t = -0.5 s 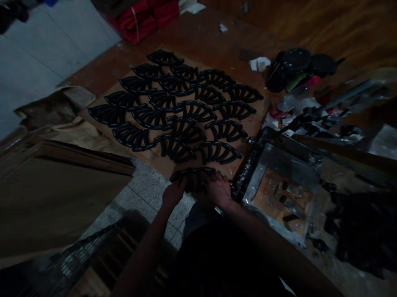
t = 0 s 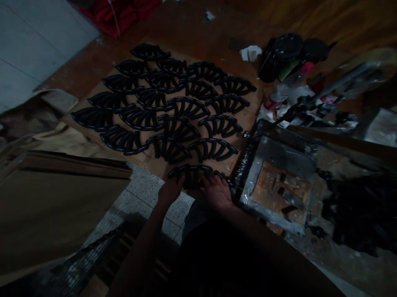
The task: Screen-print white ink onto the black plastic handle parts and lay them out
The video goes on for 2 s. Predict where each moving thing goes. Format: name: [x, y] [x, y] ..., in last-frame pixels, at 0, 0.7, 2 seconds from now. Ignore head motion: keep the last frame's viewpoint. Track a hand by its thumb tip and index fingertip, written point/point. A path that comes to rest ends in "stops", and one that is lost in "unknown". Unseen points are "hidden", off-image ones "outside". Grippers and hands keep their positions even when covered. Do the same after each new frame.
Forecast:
right hand: [203, 188]/[202, 176] [215, 198]/[211, 185] [211, 203]/[207, 189]

